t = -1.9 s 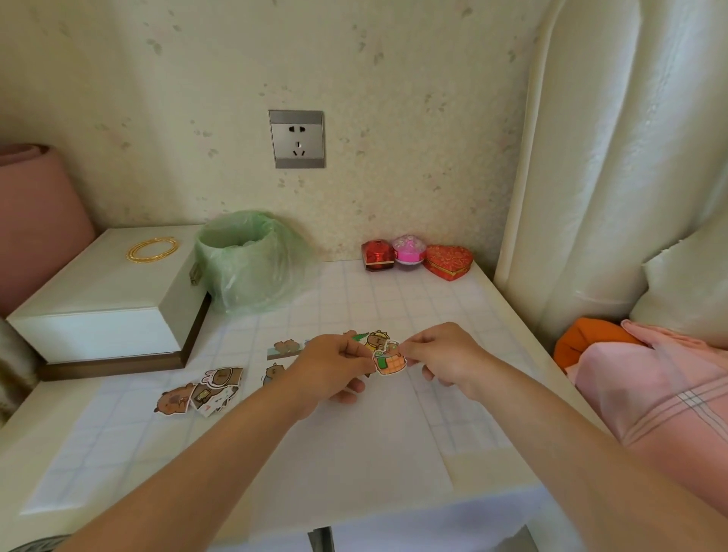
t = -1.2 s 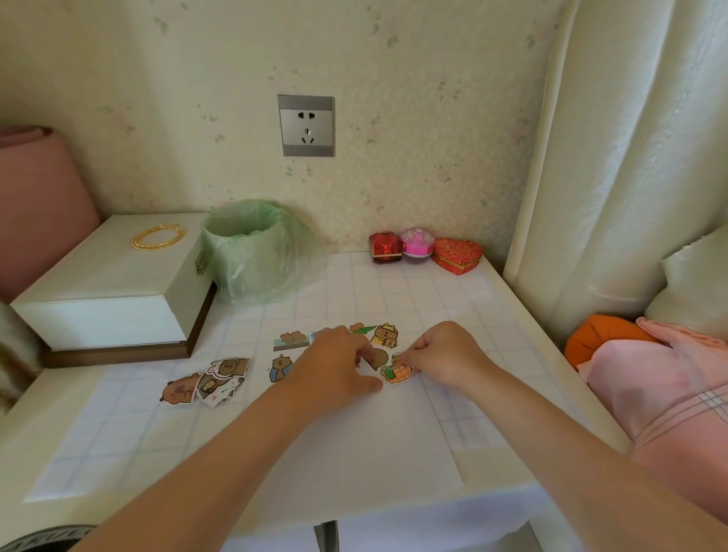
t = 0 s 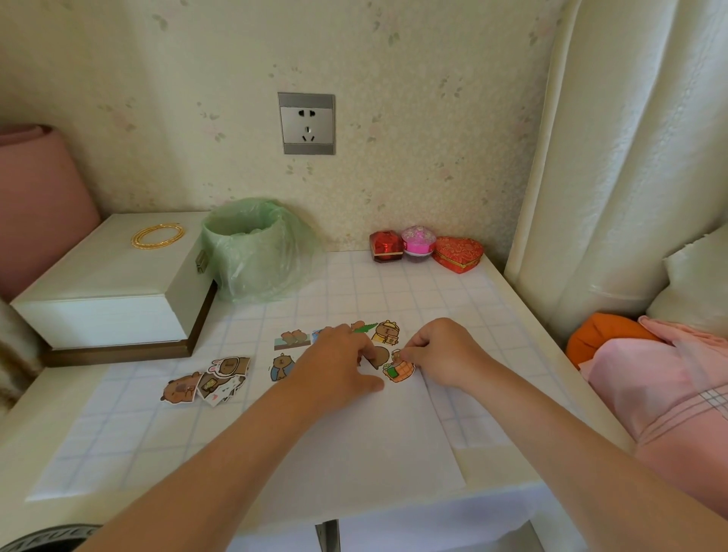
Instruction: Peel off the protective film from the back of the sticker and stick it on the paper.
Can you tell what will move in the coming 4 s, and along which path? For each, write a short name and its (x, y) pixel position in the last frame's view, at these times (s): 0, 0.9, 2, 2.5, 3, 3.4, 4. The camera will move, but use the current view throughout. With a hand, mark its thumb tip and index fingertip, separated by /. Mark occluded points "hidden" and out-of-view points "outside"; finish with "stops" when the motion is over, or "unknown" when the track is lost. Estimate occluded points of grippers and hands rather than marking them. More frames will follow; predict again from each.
white paper sheet: (355, 423) (355, 423) (355, 423) (373, 445) (367, 443) (335, 407) (335, 407)
left hand: (386, 381)/(382, 359) (390, 372)/(391, 376) (397, 410)/(398, 389) (393, 383)/(394, 358) (388, 379)/(383, 358) (391, 399)/(404, 392) (389, 399)/(394, 386)
right hand: (399, 351)/(400, 356) (426, 339)/(409, 336) (424, 367)/(400, 347) (418, 364)/(391, 345) (415, 361)/(398, 356) (425, 383)/(408, 387) (420, 388)/(403, 392)

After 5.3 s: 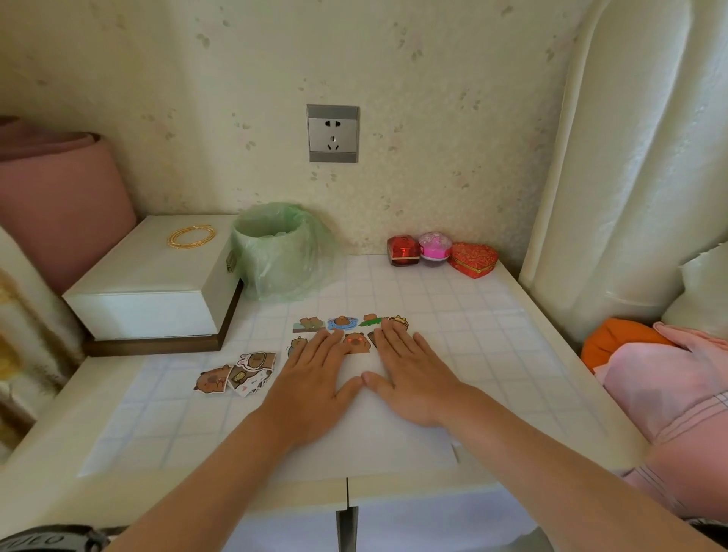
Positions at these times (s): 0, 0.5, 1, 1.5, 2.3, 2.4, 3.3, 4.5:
bunny-eared capybara sticker: (258, 361) (258, 361) (258, 361) (245, 363) (263, 307) (269, 302) (288, 298) (283, 294)
left hand: (368, 375)/(350, 335) (346, 361)/(330, 320) (234, 353)/(251, 333) (238, 371)/(238, 348) (273, 302)/(271, 303) (278, 297)/(276, 299) (296, 292)/(298, 290) (291, 285)/(299, 285)
right hand: (365, 369)/(377, 323) (358, 369)/(375, 325) (275, 359)/(267, 344) (252, 368)/(254, 354) (279, 310)/(282, 312) (285, 301)/(289, 305) (306, 290)/(305, 301) (309, 284)/(303, 300)

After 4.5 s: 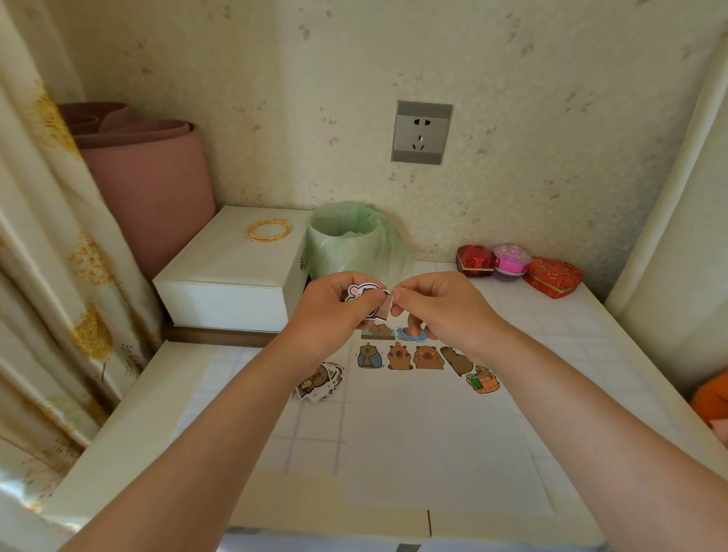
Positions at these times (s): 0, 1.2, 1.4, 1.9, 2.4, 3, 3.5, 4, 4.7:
bunny-eared capybara sticker: (370, 300) (372, 299) (372, 304) (368, 310) (371, 311) (368, 310) (359, 298) (334, 295) (275, 271)
white sticker backing film: hidden hidden hidden hidden hidden hidden (359, 285) (336, 282) (332, 210)
left hand: (378, 292)/(387, 293) (380, 290)/(379, 281) (378, 293)/(373, 293) (370, 303)/(377, 311) (370, 301)/(378, 310) (364, 305)/(373, 313) (360, 300)/(367, 310) (334, 296)/(339, 300) (258, 279)/(265, 286)
right hand: (396, 292)/(389, 308) (395, 289)/(388, 310) (392, 294)/(385, 312) (378, 298)/(370, 310) (382, 298)/(372, 317) (382, 300)/(375, 320) (371, 291)/(366, 300) (342, 289)/(338, 298) (345, 213)/(344, 222)

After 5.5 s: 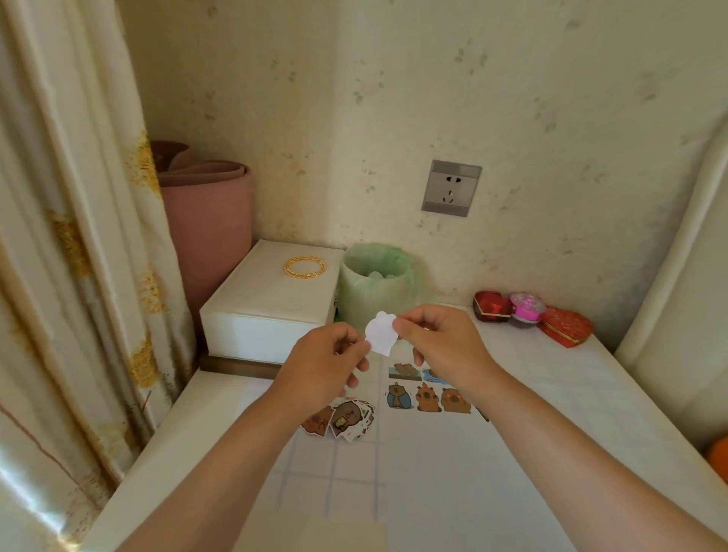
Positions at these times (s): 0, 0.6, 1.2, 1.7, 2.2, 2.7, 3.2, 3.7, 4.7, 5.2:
bunny-eared capybara sticker: (381, 333) (412, 349) (412, 361) (397, 338) (417, 372) (408, 431) (406, 433) (406, 435) (411, 438) (413, 440)
left hand: (364, 342)/(366, 351) (392, 349)/(388, 372) (395, 360)/(396, 362) (389, 342)/(384, 343) (379, 377)/(385, 352) (404, 466)/(399, 383) (405, 469)/(398, 385) (406, 469)/(401, 392) (391, 481)/(400, 466) (403, 472)/(396, 465)
right hand: (396, 318)/(392, 326) (423, 351)/(423, 360) (413, 360)/(412, 368) (405, 339)/(400, 345) (431, 367)/(429, 373) (406, 413)/(418, 425) (397, 420)/(407, 425) (398, 416)/(415, 418) (433, 446)/(412, 424) (439, 469)/(411, 444)

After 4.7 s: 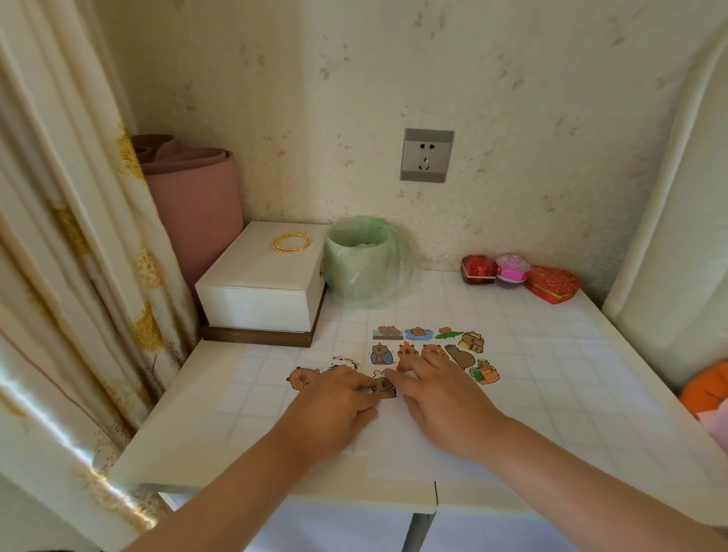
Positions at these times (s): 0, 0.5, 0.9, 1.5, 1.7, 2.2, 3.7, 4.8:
brown capybara sticker: (301, 378) (301, 378) (301, 378) (301, 378) (301, 378) (301, 378) (316, 335) (385, 313)
left hand: (370, 424)/(378, 411) (377, 413)/(375, 411) (390, 424)/(390, 370) (381, 427)/(382, 375) (382, 431)/(385, 373) (385, 429)/(384, 383) (316, 340)/(312, 326) (393, 302)/(395, 302)
right hand: (408, 392)/(390, 376) (411, 411)/(389, 393) (401, 403)/(390, 378) (382, 414)/(386, 363) (390, 428)/(384, 368) (389, 416)/(379, 377) (333, 328)/(331, 336) (399, 303)/(394, 316)

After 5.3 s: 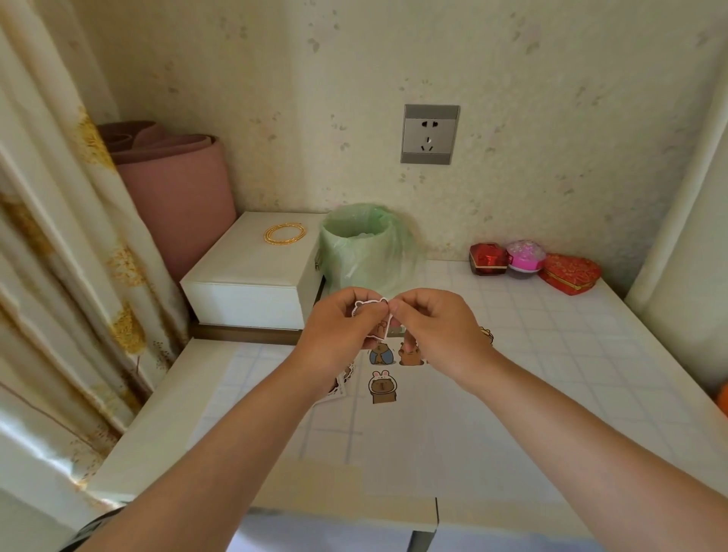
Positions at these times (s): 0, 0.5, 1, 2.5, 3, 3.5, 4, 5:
brown capybara sticker: (374, 318) (372, 315) (376, 315) (379, 309) (352, 298) (298, 272) (301, 274) (367, 305)
white sticker backing film: hidden hidden hidden (391, 304) (372, 296) (355, 228) hidden hidden
left hand: (384, 302)/(387, 303) (381, 301)/(385, 302) (386, 303)/(390, 301) (374, 308)/(385, 314) (342, 301)/(348, 307) (283, 276)/(288, 290) (287, 278)/(291, 293) (364, 326)/(354, 334)
right hand: (395, 302)/(388, 317) (394, 304)/(386, 316) (400, 303)/(390, 319) (397, 294)/(395, 310) (383, 289)/(378, 297) (362, 226)/(358, 228) (351, 222)/(341, 222) (378, 296)/(371, 293)

